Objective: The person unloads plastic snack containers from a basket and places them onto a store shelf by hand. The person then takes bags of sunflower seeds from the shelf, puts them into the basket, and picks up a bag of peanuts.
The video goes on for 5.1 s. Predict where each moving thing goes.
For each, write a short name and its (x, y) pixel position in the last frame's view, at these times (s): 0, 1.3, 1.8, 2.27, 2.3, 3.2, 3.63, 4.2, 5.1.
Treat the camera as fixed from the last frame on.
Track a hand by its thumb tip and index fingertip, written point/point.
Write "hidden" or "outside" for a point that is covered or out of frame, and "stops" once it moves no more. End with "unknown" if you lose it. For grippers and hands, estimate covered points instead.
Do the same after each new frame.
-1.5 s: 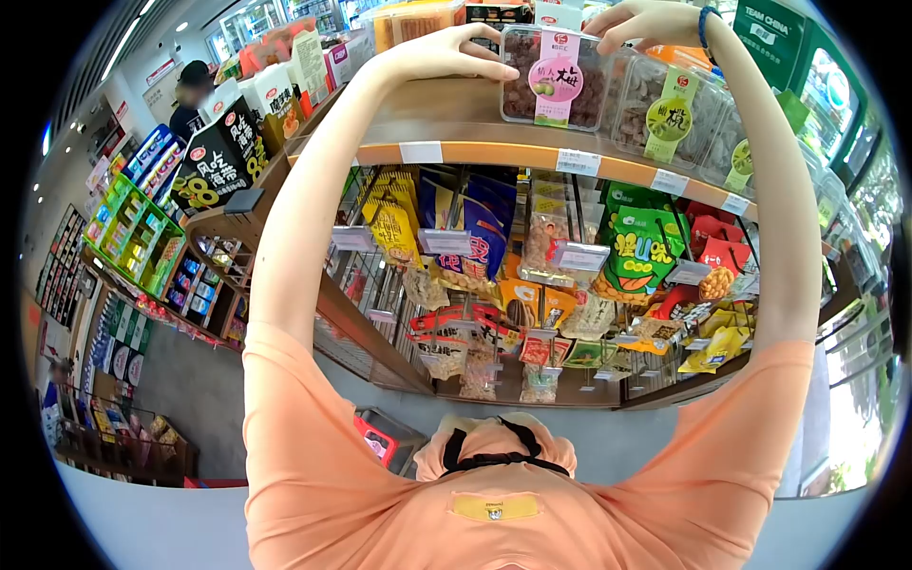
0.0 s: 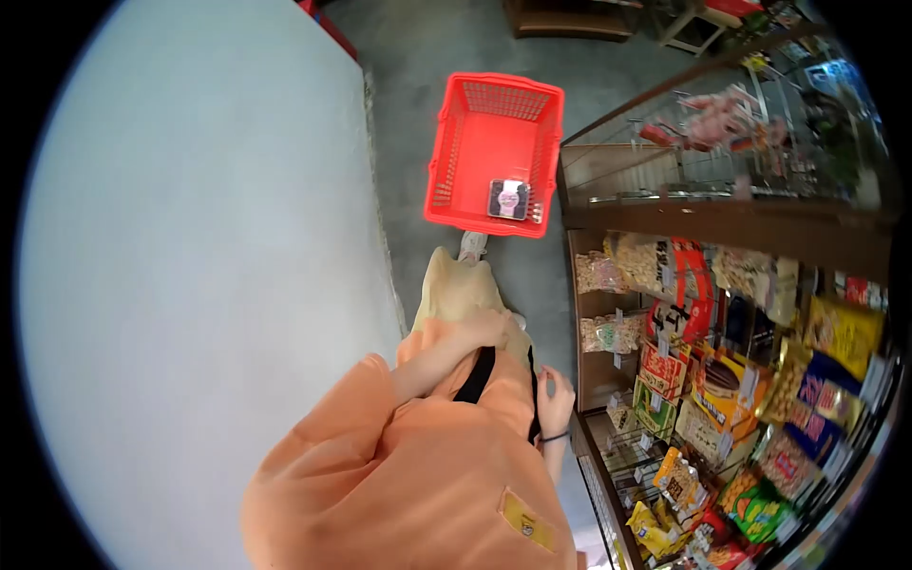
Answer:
clear plum container with pink label: (509, 199) (507, 191) (498, 190) (495, 162) (497, 158) (558, 281) (624, 469) hidden hidden
left hand: (502, 340)/(505, 319) (489, 199)/(481, 195) (491, 205)/(479, 186) (486, 179)/(478, 161) (486, 175)/(479, 154) (513, 284)/(524, 238) (601, 451)/(626, 420) unknown
right hand: (545, 375)/(548, 369) (512, 209)/(526, 201) (503, 208)/(515, 203) (499, 184)/(516, 179) (499, 184)/(517, 178) (544, 324)/(577, 315) (620, 482)/(655, 472) unknown

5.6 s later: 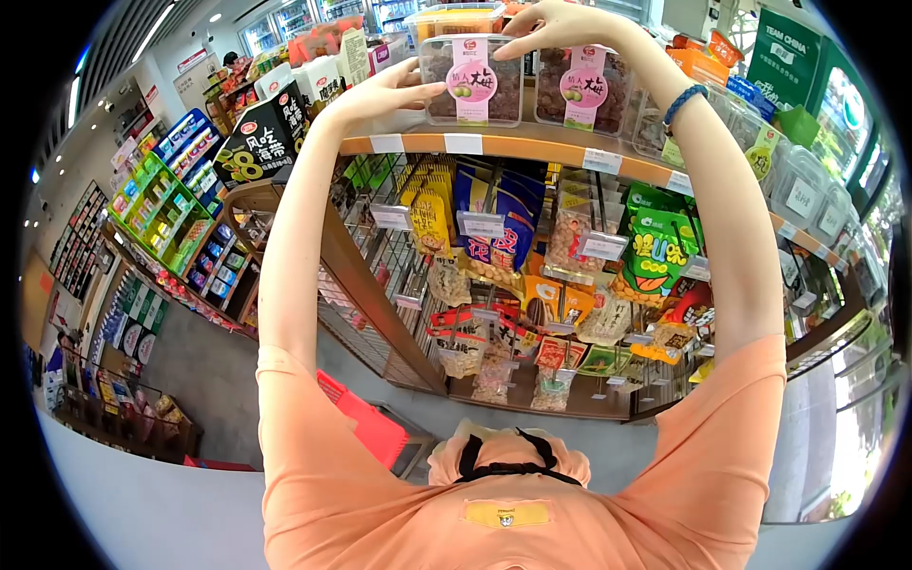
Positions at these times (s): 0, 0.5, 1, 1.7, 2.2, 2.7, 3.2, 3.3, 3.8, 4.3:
left hand: (445, 88)/(437, 67) (448, 84)/(441, 63) (463, 81)/(452, 62) (455, 86)/(439, 56) (419, 384)/(434, 328) (547, 508)/(563, 499) outside outside outside (646, 551)/(655, 536)
right hand: (504, 58)/(517, 37) (516, 58)/(521, 34) (514, 62)/(539, 44) (516, 66)/(535, 26) (586, 275)/(573, 246) (676, 561)/(702, 530) unknown

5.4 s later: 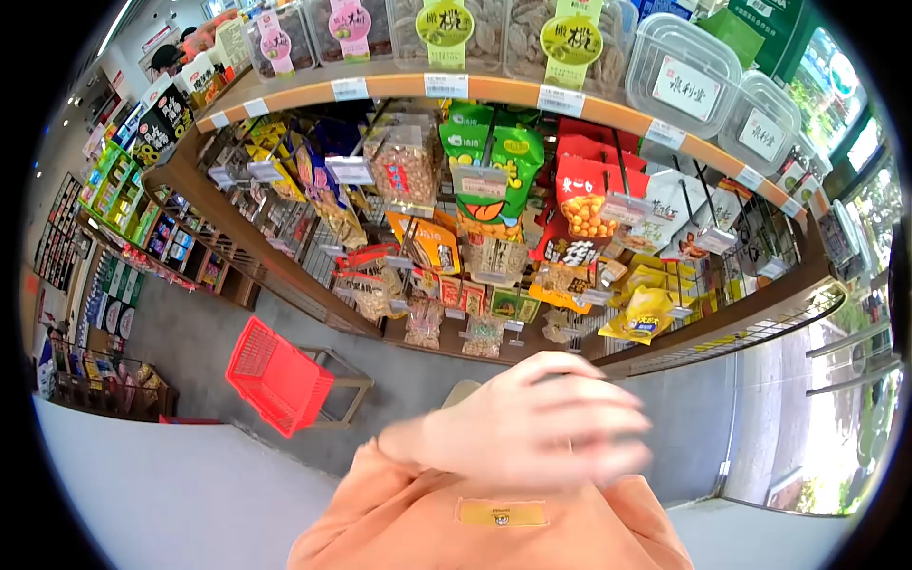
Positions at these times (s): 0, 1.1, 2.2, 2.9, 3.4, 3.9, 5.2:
yellow sunflower seed bag: (640, 316) (640, 316) (640, 316) (640, 316) (640, 316) (654, 315) (660, 335)
left hand: (600, 448)/(628, 450) outside (525, 401)/(552, 387) (473, 442)/(483, 432) (549, 421)/(561, 413) (623, 327)/(605, 301) (642, 348)/(630, 338)
right hand: (563, 435)/(565, 435) (569, 444)/(570, 445) (573, 449)/(574, 449) (564, 478)/(564, 480) (602, 438)/(602, 436) (646, 342)/(661, 331) (661, 357)/(655, 350)

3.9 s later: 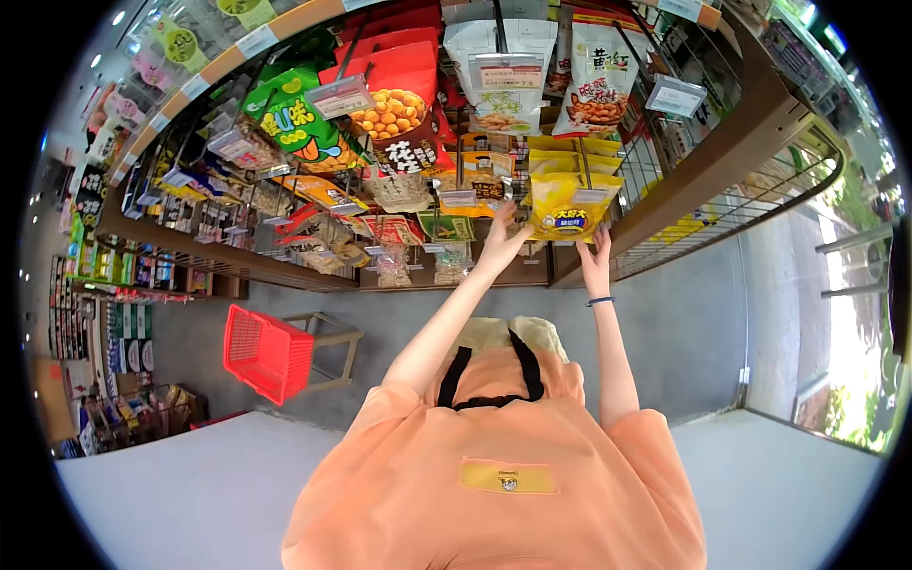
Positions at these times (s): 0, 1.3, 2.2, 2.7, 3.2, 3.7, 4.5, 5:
yellow sunflower seed bag: (571, 207) (575, 229) (551, 293) (446, 329) (322, 387) (287, 416) (247, 366) (268, 351)
left hand: (531, 227)/(510, 201) (557, 249)/(549, 239) (534, 317)/(533, 315) (446, 357)/(454, 354) (330, 410)/(339, 405) (294, 437)/(306, 428) (256, 380)/(264, 381) (276, 363)/(279, 366)
right hand: (579, 241)/(602, 225) (595, 257)/(589, 250) (579, 315)/(573, 308) (489, 327)/(486, 321) (347, 371)/(348, 366) (307, 396)/(311, 393) (264, 353)/(269, 352) (285, 345)/(286, 340)

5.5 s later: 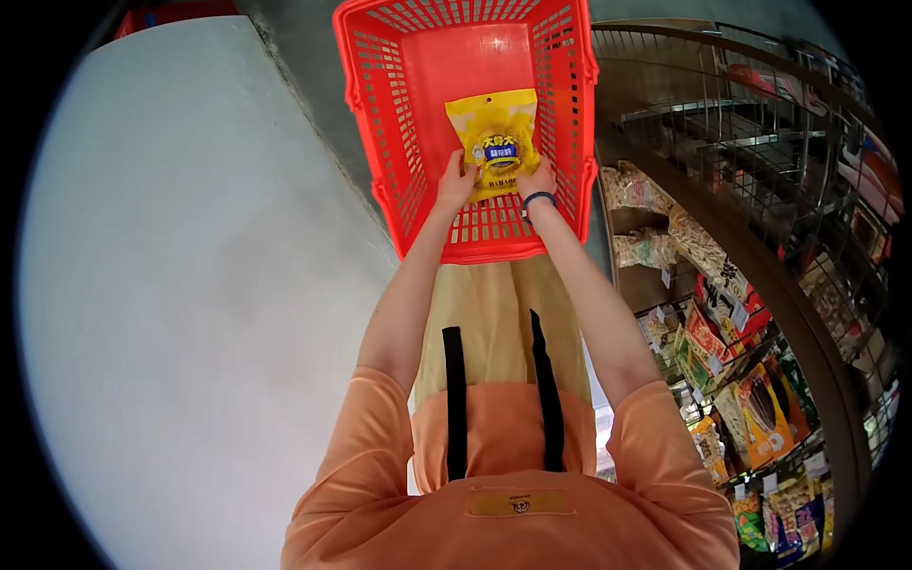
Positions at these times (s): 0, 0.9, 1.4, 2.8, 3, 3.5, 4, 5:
yellow sunflower seed bag: (695, 473) (695, 473) (695, 473) (695, 473) (695, 473) (694, 473) (692, 459) (672, 489)
left hand: (475, 166)/(464, 152) (477, 183)/(473, 149) (454, 349)/(467, 321) (642, 495)/(646, 489) (675, 483)/(685, 471) (688, 474)/(702, 457) (688, 468)/(697, 448) (670, 494)/(674, 480)
right hand: (515, 170)/(536, 153) (514, 190)/(527, 168) (532, 328)/(534, 310) (589, 475)/(594, 470) (630, 497)/(637, 494) (681, 479)/(686, 474) (684, 458)/(688, 450) (666, 491)/(669, 482)

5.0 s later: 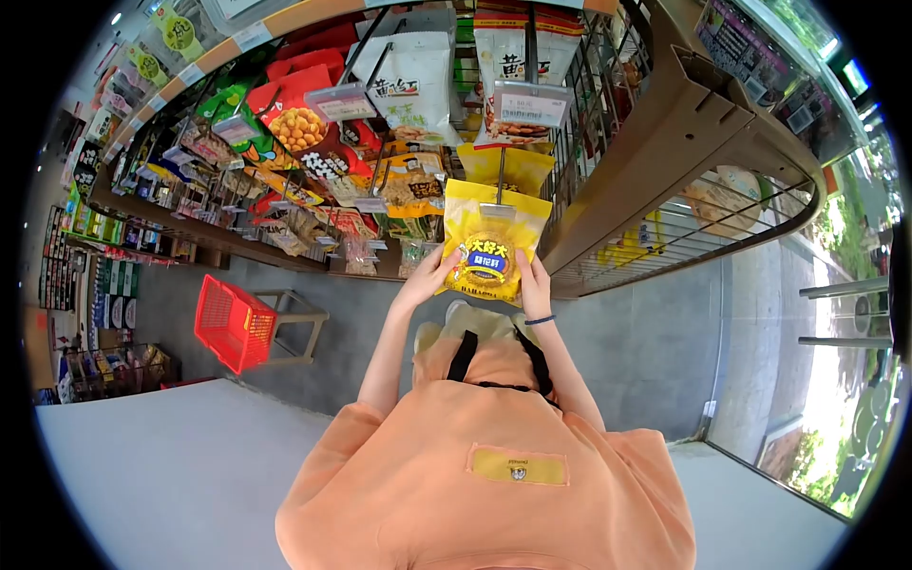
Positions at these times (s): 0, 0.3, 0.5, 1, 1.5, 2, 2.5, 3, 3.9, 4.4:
yellow sunflower seed bag: (490, 244) (484, 262) (477, 280) (380, 340) (275, 405) (230, 381) (210, 329) (231, 315) (237, 309) (238, 309)
left hand: (457, 252)/(460, 244) (452, 275)/(455, 267) (445, 295)/(448, 285) (363, 368)/(371, 364) (273, 426)/(281, 419) (232, 399)/(239, 393) (210, 345)/(215, 345) (237, 329)/(241, 330) (248, 318)/(251, 322) (242, 326)/(243, 330)
right hand: (520, 254)/(515, 247) (517, 269)/(512, 261) (507, 282)/(502, 275) (412, 321)/(411, 320) (287, 397)/(293, 389) (240, 375)/(242, 368) (217, 325)/(222, 319) (233, 311)/(239, 307) (239, 313)/(233, 302) (241, 322)/(241, 316)

